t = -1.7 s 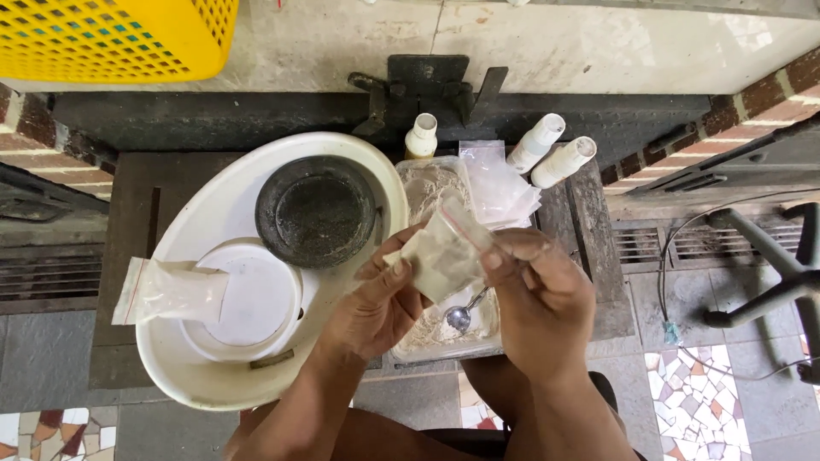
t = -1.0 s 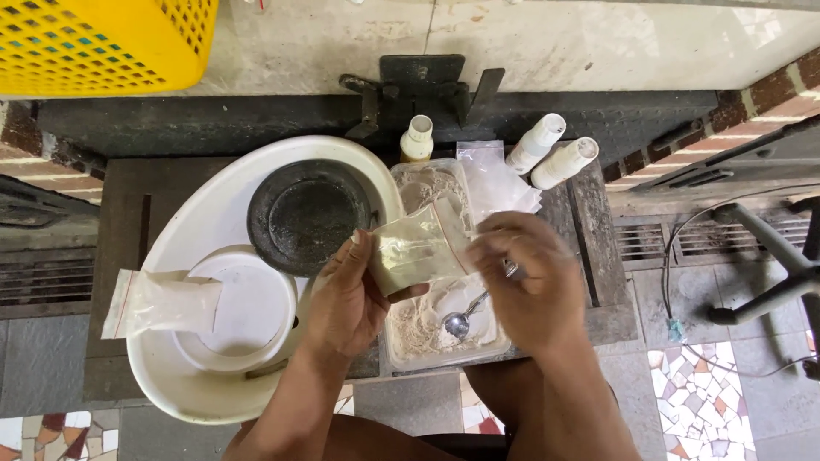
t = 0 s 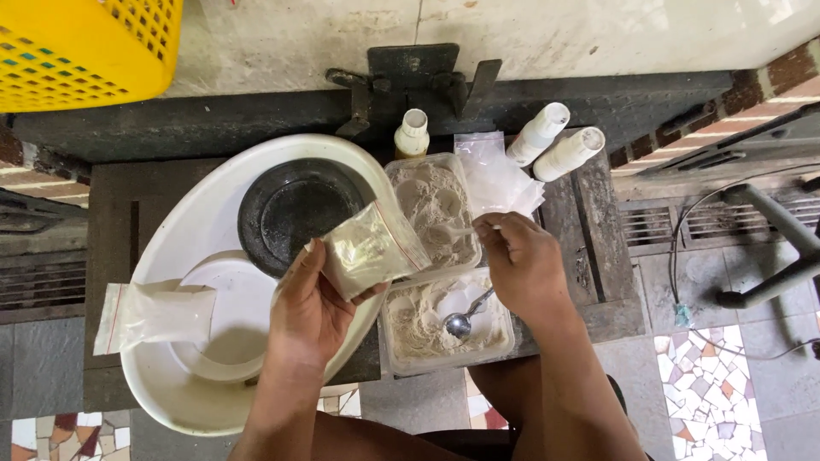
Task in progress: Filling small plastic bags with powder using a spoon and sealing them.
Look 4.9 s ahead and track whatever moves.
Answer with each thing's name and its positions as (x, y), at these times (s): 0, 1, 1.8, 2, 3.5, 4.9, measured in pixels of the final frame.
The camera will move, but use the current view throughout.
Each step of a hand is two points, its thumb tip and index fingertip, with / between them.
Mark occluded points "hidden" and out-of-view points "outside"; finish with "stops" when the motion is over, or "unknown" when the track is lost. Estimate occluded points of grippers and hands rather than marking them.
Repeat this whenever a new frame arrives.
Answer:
small clear zip bag of powder: (373, 248) (345, 263) (370, 282) (364, 286) (400, 290) (378, 243)
white plastic spoon: (466, 232) (487, 215) (515, 215) (531, 240) (500, 278) (524, 224)
left hand: (310, 241)/(341, 236) (299, 261)/(310, 243) (317, 263)/(339, 253) (318, 264)/(335, 258) (344, 269)/(369, 265) (331, 229)/(366, 215)
right hand: (482, 225)/(480, 227) (520, 217)/(510, 224) (567, 206)/(547, 212) (613, 227)/(594, 229) (531, 287)/(526, 289) (611, 233)/(592, 237)

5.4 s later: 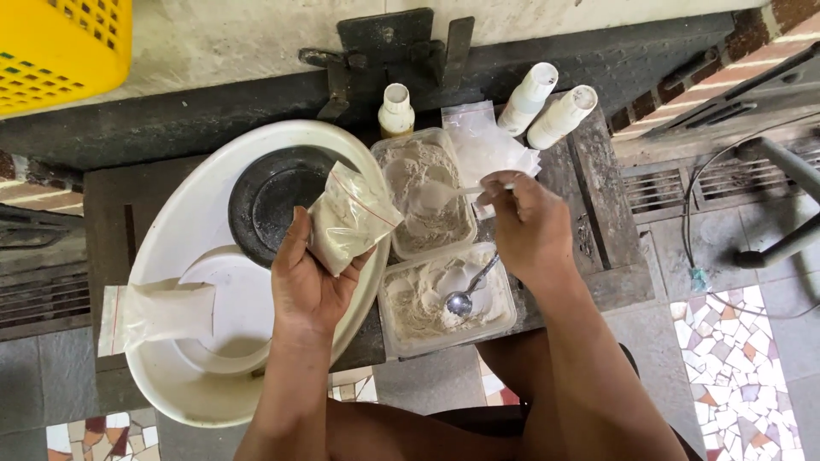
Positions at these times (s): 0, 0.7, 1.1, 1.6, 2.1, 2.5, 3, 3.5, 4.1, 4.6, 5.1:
small clear zip bag of powder: (351, 218) (356, 219) (366, 234) (374, 240) (386, 270) (385, 322) (360, 312) (348, 314) (340, 297) (350, 307) (372, 258)
white plastic spoon: (464, 192) (466, 191) (513, 200) (497, 211) (454, 289) (454, 352) (539, 277) (482, 274) (486, 258) (487, 274) (465, 228)
left hand: (296, 210)/(331, 202) (298, 211)/(334, 202) (317, 213)/(345, 210) (325, 219)/(355, 215) (322, 250)/(350, 212) (316, 295)/(364, 286) (296, 302)/(342, 290) (280, 321)/(323, 310) (256, 304)/(309, 286) (263, 318)/(313, 295) (313, 243)/(348, 239)
right hand: (497, 186)/(486, 184) (500, 185)/(489, 182) (602, 187)/(595, 183) (564, 195)/(547, 203) (495, 292)/(478, 282) (496, 341)/(482, 353) (651, 280)/(614, 287) (551, 277)/(514, 264) (571, 260)/(527, 243) (567, 274)/(528, 253) (507, 225)/(484, 219)

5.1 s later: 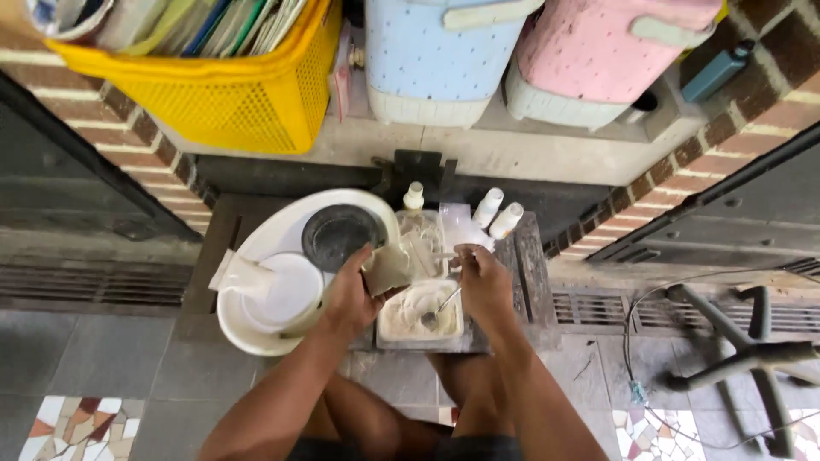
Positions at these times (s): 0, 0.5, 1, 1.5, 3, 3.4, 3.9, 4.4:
small clear zip bag of powder: (388, 266) (383, 245) (385, 246) (376, 242) (379, 249) (377, 249) (378, 250) (384, 255)
white plastic spoon: (443, 255) (443, 246) (450, 236) (454, 242) (448, 245) (440, 244) (447, 242) (449, 246)
left hand: (363, 245)/(375, 257) (354, 233)/(374, 237) (356, 230)/(373, 230) (348, 227)/(370, 227) (349, 236)/(363, 238) (345, 237)/(364, 238) (345, 237)/(363, 238) (354, 241)/(370, 245)
right hand: (465, 255)/(454, 254) (464, 242)/(456, 241) (472, 232)/(467, 233) (475, 241)/(468, 240) (477, 238)/(467, 240) (468, 242)/(455, 241) (478, 243)/(465, 239) (475, 245)/(465, 242)

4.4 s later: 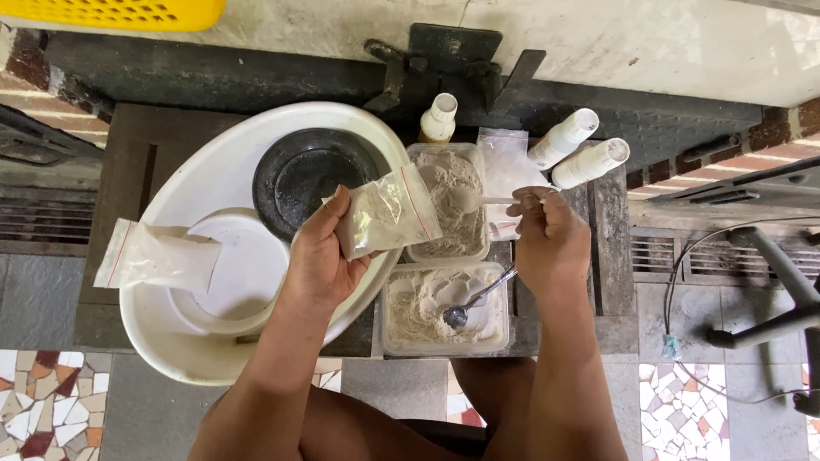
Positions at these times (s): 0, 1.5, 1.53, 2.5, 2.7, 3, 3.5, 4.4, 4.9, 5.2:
small clear zip bag of powder: (388, 213) (400, 225) (398, 225) (389, 203) (385, 209) (387, 217) (398, 221) (391, 212) (377, 209) (381, 211)
white plastic spoon: (492, 200) (486, 228) (486, 228) (497, 204) (490, 207) (514, 204) (532, 207) (539, 216) (501, 207) (498, 208)
left hand: (340, 192)/(366, 196) (344, 191)/(377, 200) (343, 191)/(376, 200) (332, 186)/(366, 184) (331, 187)/(368, 190) (335, 190)/(371, 194) (344, 191)/(373, 200) (332, 188)/(376, 189) (318, 185)/(362, 185) (320, 186)/(363, 186)
right hand: (536, 200)/(518, 194) (540, 233)/(522, 228) (536, 235)/(521, 230) (540, 206)/(522, 201) (525, 206)/(508, 202) (584, 197)/(554, 198) (607, 197)/(583, 208) (616, 235)/(601, 228) (548, 207)/(532, 202) (548, 207)/(528, 204)

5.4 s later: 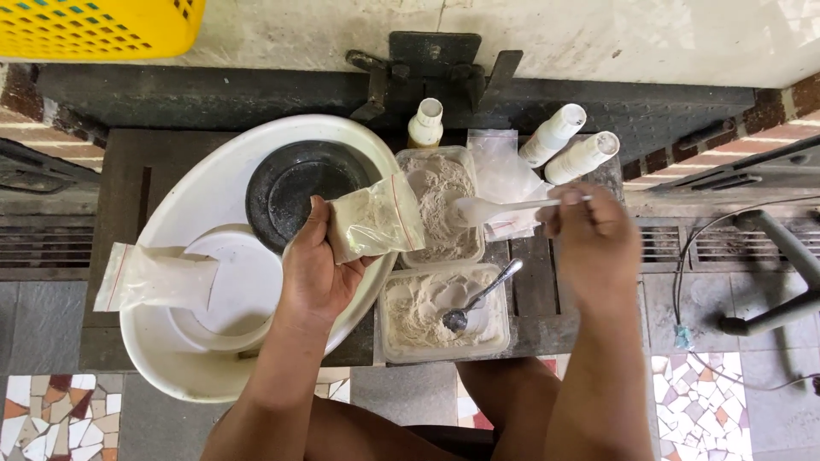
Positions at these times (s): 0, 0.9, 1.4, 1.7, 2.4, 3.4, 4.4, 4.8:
white plastic spoon: (511, 206) (461, 235) (487, 214) (485, 212) (527, 206) (507, 234) (474, 223) (516, 206)
left hand: (313, 199)/(355, 198) (331, 203)/(373, 200) (304, 199)/(348, 197) (309, 199)/(353, 195) (319, 201)/(360, 196) (330, 203)/(373, 202) (311, 199)/(354, 196) (315, 201)/(356, 200)
right hand: (581, 196)/(548, 199) (503, 253)/(496, 253) (536, 200)/(520, 201) (533, 207)/(514, 204) (604, 194)/(581, 199) (570, 238)/(547, 246) (513, 215)/(494, 216) (589, 197)/(556, 203)

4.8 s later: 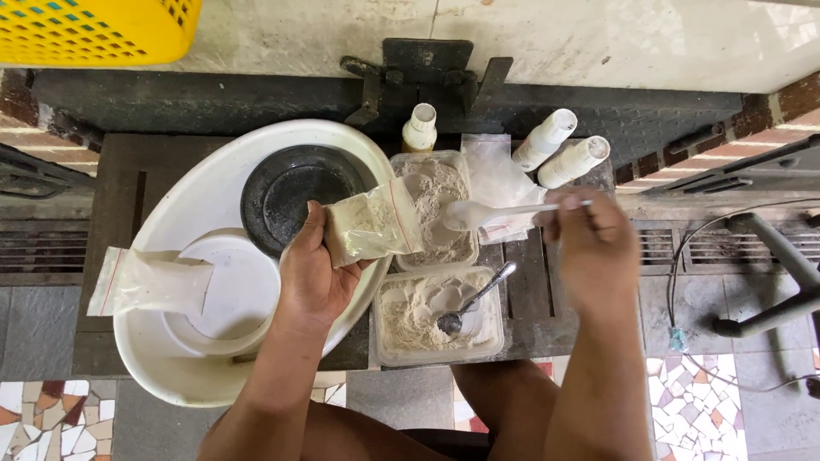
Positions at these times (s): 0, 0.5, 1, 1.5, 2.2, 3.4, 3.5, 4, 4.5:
small clear zip bag of powder: (373, 224) (383, 232) (393, 235) (361, 221) (373, 225) (374, 224) (363, 221) (372, 227) (374, 227)
white plastic spoon: (509, 210) (506, 213) (462, 239) (458, 233) (503, 216) (524, 218) (492, 228) (483, 228) (491, 227)
left hand: (310, 205)/(352, 204) (324, 211)/(361, 217) (336, 209)/(377, 205) (299, 204)/(344, 199) (309, 206)/(352, 203) (312, 206)/(361, 202) (303, 205)/(347, 201) (310, 206)/(355, 202) (313, 206)/(356, 203)
right hand: (579, 200)/(547, 207) (577, 196)/(548, 207) (490, 250)/(484, 254) (494, 224)/(479, 222) (565, 205)/(535, 207) (585, 225)/(565, 217) (536, 221)/(521, 223) (513, 225)/(502, 225) (530, 212)/(515, 217)

